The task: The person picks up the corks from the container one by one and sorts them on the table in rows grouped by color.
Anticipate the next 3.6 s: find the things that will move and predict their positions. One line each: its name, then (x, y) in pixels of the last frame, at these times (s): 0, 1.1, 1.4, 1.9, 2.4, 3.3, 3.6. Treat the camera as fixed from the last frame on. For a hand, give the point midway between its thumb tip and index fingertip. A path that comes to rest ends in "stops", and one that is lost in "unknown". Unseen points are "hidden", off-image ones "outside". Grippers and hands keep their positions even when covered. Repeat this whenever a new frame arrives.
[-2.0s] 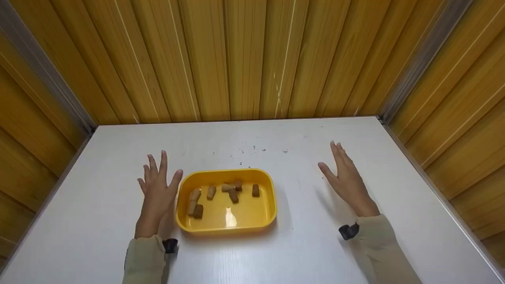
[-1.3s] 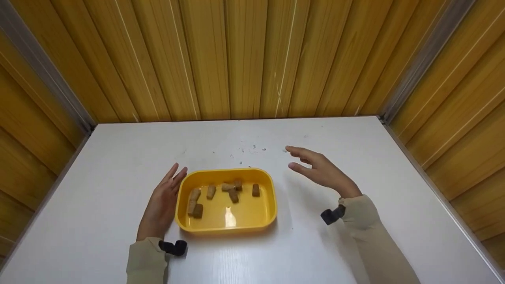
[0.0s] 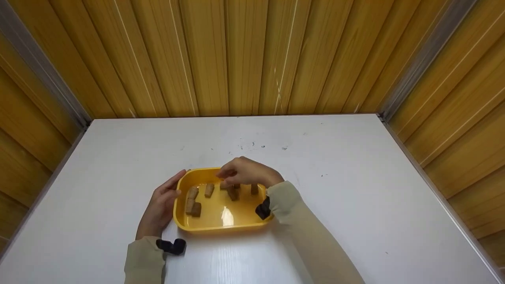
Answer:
light tan cork: (209, 190) (208, 193) (210, 194) (212, 198) (212, 198) (223, 189) (230, 183)
right hand: (224, 183) (212, 199) (212, 198) (215, 202) (214, 203) (223, 192) (232, 186)

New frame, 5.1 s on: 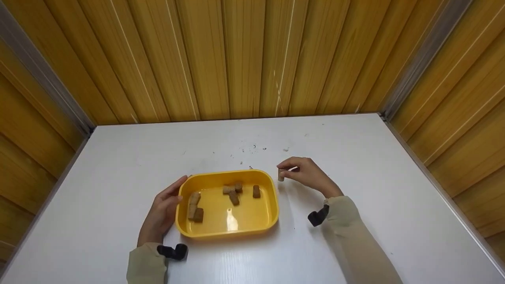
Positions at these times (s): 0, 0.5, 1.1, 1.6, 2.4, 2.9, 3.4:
light tan cork: (281, 175) (290, 180) stops
right hand: (283, 174) (292, 178) (295, 178) (295, 178) (296, 176) (291, 169) (280, 166)

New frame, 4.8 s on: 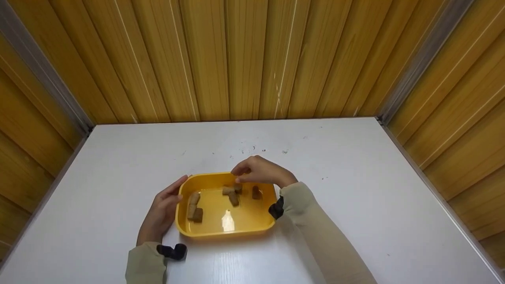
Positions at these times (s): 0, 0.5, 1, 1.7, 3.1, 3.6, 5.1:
right hand: (239, 181) (231, 191) (230, 198) (227, 201) (224, 202) (224, 204) (227, 193)

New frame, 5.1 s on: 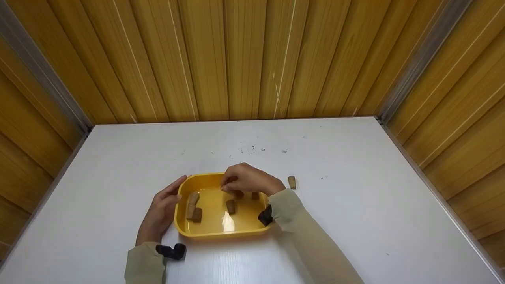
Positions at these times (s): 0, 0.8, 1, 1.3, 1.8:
light tan cork: (228, 189) (238, 181) (242, 179) (250, 176) (262, 173)
right hand: (227, 192) (238, 182) (243, 180) (251, 176) (263, 170)

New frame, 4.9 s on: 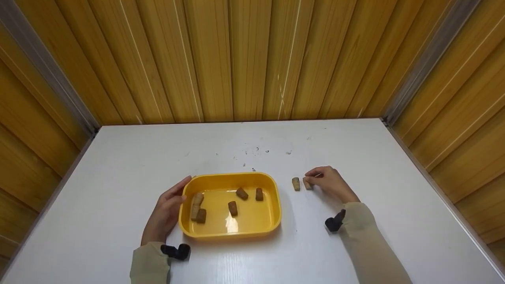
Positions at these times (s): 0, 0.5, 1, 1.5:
right hand: (310, 180) (311, 179) (312, 175) (305, 169)

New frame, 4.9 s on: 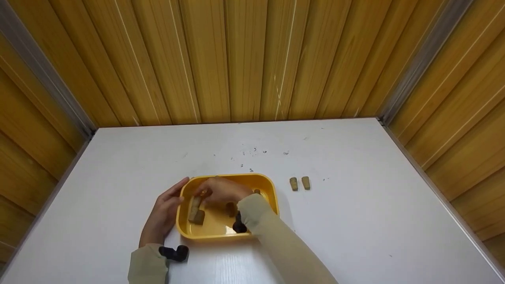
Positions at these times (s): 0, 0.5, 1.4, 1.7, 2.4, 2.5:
light tan cork: (196, 201) (199, 205) (206, 208) (211, 205) (221, 202) (223, 201)
right hand: (201, 204) (206, 207) (210, 210) (214, 206) (222, 197) (223, 196)

